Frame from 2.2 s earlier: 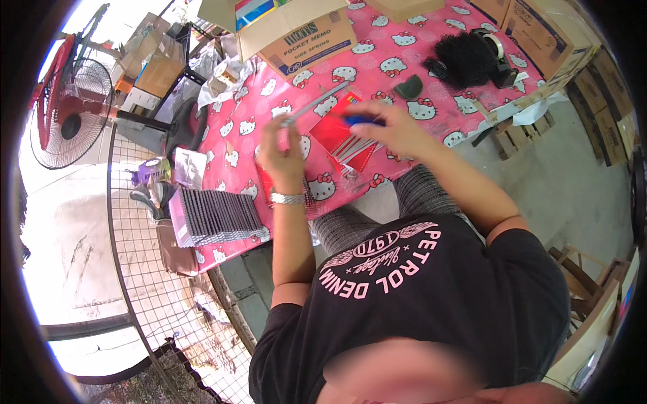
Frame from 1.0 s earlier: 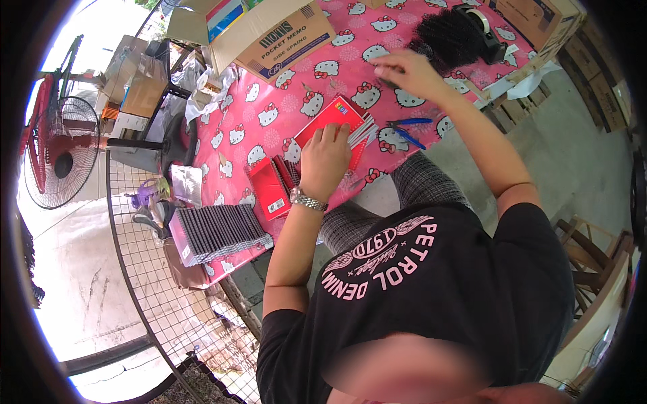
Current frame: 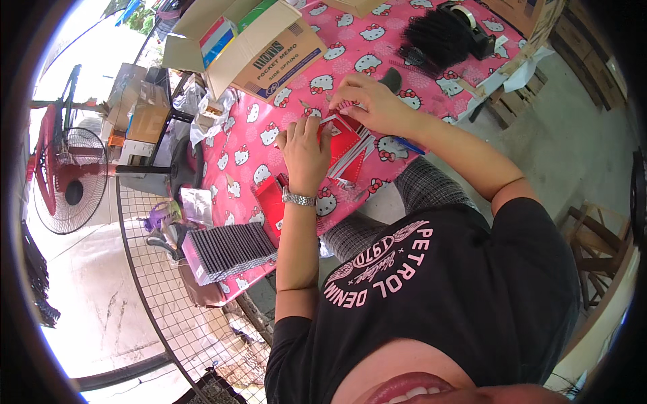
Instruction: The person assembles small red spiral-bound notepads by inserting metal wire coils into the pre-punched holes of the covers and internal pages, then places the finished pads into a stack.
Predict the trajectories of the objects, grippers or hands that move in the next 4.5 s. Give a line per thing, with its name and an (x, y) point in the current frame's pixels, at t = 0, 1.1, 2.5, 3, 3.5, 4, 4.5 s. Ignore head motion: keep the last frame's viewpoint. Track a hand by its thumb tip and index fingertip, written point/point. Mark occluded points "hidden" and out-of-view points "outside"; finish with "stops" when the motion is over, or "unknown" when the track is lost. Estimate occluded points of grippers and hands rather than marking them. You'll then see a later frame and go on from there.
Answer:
blue-handled pliers: (407, 144) (407, 144) (407, 144) (407, 144) (407, 144) (405, 136) (321, 158)
dark green rubber pad: (390, 80) (390, 80) (347, 108) (323, 103) (327, 105) (383, 91) (383, 91)
red notepad: (334, 136) (341, 140) (330, 136) (324, 132) (332, 121) (325, 117) (322, 116)
black wire coil: (346, 109) (351, 118) (357, 125) (339, 123) (331, 115) (320, 102) (316, 109)
left hand: (329, 127)/(318, 122) (337, 131)/(329, 119) (344, 136)/(321, 128) (323, 133)/(306, 128) (315, 129)/(306, 126) (296, 125)/(298, 126) (303, 143)/(296, 137)
right hand: (345, 109)/(337, 103) (342, 120)/(335, 110) (341, 112)/(327, 116) (318, 95)/(298, 108) (328, 113)/(327, 110) (405, 146)/(403, 124) (327, 161)/(318, 137)

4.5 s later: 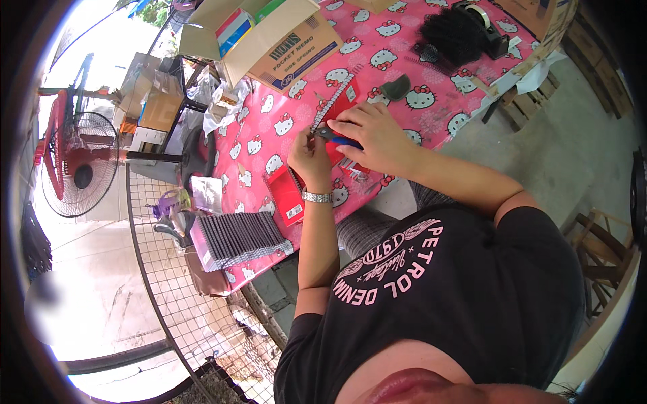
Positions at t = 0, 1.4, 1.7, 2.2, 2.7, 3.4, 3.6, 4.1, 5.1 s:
blue-handled pliers: (340, 139) (427, 124) stops
dark green rubber pad: (396, 88) (396, 88) (396, 88) (396, 88) (396, 88) (357, 97) (358, 97) (342, 97) (395, 90)
red notepad: (339, 106) (284, 187) stops
red notepad: hidden (346, 125) (345, 129) (349, 130) (351, 127) (344, 123) (343, 122) (340, 124) (345, 107)
black wire coil: hidden (410, 56) (361, 103) (360, 107) (356, 111) (366, 112) (366, 111) (353, 115) (339, 100)
left hand: (318, 133)/(311, 126) (343, 140)/(342, 130) (337, 119)/(332, 111) (340, 118)/(333, 111) (349, 118)/(340, 105) (351, 122)/(334, 113) (352, 121)/(334, 111) (351, 123)/(331, 115) (322, 116)/(315, 114)
right hand: (342, 150)/(335, 125) (410, 64)/(398, 48) (359, 110)/(345, 98) (357, 105)/(348, 107) (349, 115)/(345, 97) (357, 95)/(345, 97) (359, 98)/(344, 98) (351, 101)/(335, 105) (396, 106)/(393, 82)

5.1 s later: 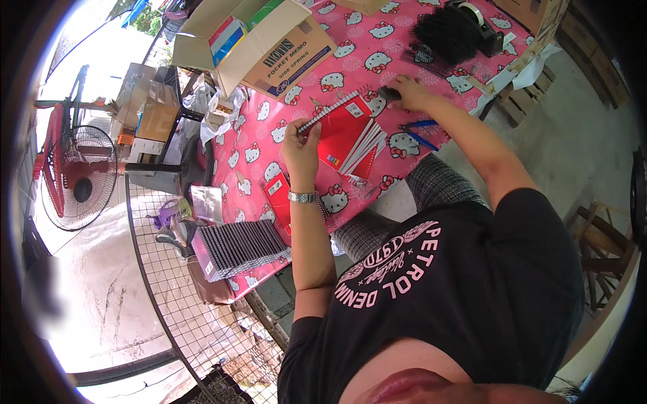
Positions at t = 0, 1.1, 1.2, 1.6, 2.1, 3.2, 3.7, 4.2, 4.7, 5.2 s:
blue-handled pliers: (418, 130) (381, 105) (410, 105) (416, 128) stops
red notepad: (339, 115) (286, 141) (284, 185) (282, 191) stops
red notepad: (342, 141) (342, 141) (342, 141) (342, 141) (337, 135) (343, 139) (352, 130) (341, 133) (336, 136) (344, 136)
black wire coil: (334, 107) (285, 143) hidden hidden hidden hidden hidden hidden hidden hidden
black wire coil: hidden hidden hidden hidden hidden hidden (420, 56) (372, 91) (359, 113) (361, 120)
left hand: (317, 124)/(310, 122) (265, 156)/(264, 148) (258, 161)/(259, 158) (290, 141)/(283, 128) (328, 121)/(334, 124) (324, 143)/(294, 144) (344, 146)/(345, 135) (355, 119)/(337, 124) (356, 124)/(341, 125) (352, 131)/(342, 118)
right hand: (391, 109)/(387, 85) (376, 119)/(372, 98) (406, 119)/(406, 98) (388, 139)/(380, 114) (371, 135)/(359, 113) (346, 122)/(358, 96) (419, 64)/(421, 59) (372, 95)/(361, 87) (359, 119)/(347, 113) (362, 128)/(356, 114)

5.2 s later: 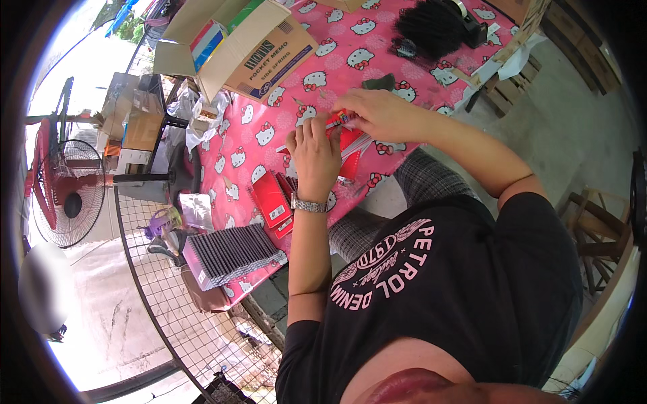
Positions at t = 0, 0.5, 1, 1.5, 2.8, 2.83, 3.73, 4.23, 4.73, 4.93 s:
blue-handled pliers: (403, 123) (403, 123) (403, 123) (403, 123) (403, 123) (403, 123) (403, 123) (394, 118) (316, 140) (311, 139)
dark green rubber pad: (380, 83) (370, 91) (355, 98) (346, 103) (312, 116) (314, 111) (347, 78) (375, 85) stops
red notepad: (329, 135) (332, 136) (330, 133) (328, 134) (320, 130) (320, 127) (324, 117) (322, 113) stops
black wire coil: (346, 118) (373, 99) (363, 120) (354, 115) (322, 122) (320, 120) (316, 110) (312, 101) (316, 100) (319, 102)
left hand: (338, 129)/(326, 117) (332, 129)/(321, 123) (349, 129)/(328, 121) (344, 128)/(324, 119) (312, 132)/(298, 128) (314, 132)/(299, 128) (307, 128)/(298, 124) (298, 124)/(295, 125) (298, 130)/(296, 127) (300, 131)/(297, 125)
right hand: (347, 126)/(341, 112) (365, 94)/(375, 80) (350, 112)/(342, 116) (336, 109)/(335, 114) (302, 112)/(304, 113) (306, 111)/(308, 113) (333, 100)/(345, 89) (391, 130)/(388, 108) (324, 148)/(311, 127) (323, 146)/(310, 127)

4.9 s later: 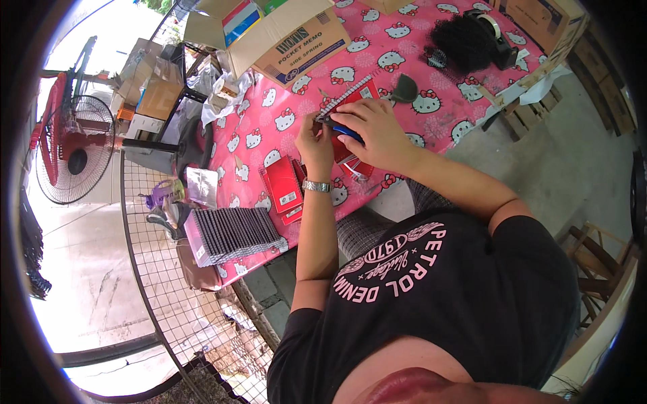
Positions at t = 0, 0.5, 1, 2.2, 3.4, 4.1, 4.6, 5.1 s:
blue-handled pliers: (341, 127) (341, 135) (422, 128) (422, 128) (422, 128) (422, 128) (422, 128) (415, 133)
dark green rubber pad: (404, 89) (404, 89) (404, 89) (404, 89) (376, 101) (365, 96) (352, 99) (407, 92)
red notepad: (353, 102) (318, 110) (284, 179) stops
red notepad: (360, 135) (360, 135) (360, 135) (362, 127) (362, 125) (358, 124) (356, 120) (359, 112)
black wire coil: (347, 95) (311, 105) hidden hidden hidden hidden hidden hidden
black wire coil: hidden hidden (436, 59) (379, 110) (396, 115) (371, 116) (354, 117) (351, 95)
left hand: (323, 121)/(321, 114) (303, 137)/(297, 134) (283, 187)/(270, 180) (358, 121)/(350, 113) (369, 128)/(352, 117) (363, 127)/(344, 117) (344, 125)/(329, 120) (325, 121)/(324, 120)
right hand: (346, 137)/(336, 117) (347, 138)/(339, 127) (426, 82)/(428, 77) (381, 117)/(373, 110) (383, 98)/(369, 103) (367, 107)/(352, 105) (348, 101)/(343, 104) (413, 141)/(416, 117)

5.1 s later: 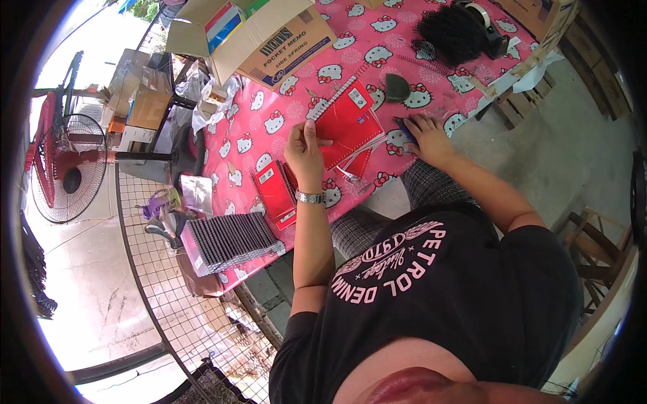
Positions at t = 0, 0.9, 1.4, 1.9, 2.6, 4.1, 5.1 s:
blue-handled pliers: (406, 129) (360, 136) (417, 129) stops
dark green rubber pad: (397, 88) (397, 88) (397, 88) (397, 88) hidden (366, 101) (343, 104)
red notepad: (344, 116) (314, 122) (281, 185) stops
red notepad: (344, 141) (344, 141) (344, 141) (353, 125) (355, 126) (357, 123) (350, 120)
black wire coil: (338, 95) (313, 117) hidden hidden hidden hidden hidden
black wire coil: hidden hidden (422, 50) (413, 45) (370, 103) (385, 110) (347, 113)
left hand: (313, 124)/(312, 122) (293, 140)/(288, 129) (271, 159)/(266, 151) (364, 154)/(362, 139) (348, 117)/(341, 112) (364, 126)/(344, 116) (339, 125)/(323, 120)
right hand: (405, 138)/(407, 113) (364, 145)/(352, 125) (414, 75)/(413, 66) (408, 55)/(403, 49) (369, 106)/(357, 98) (377, 102)/(358, 102) (355, 99)/(346, 101)

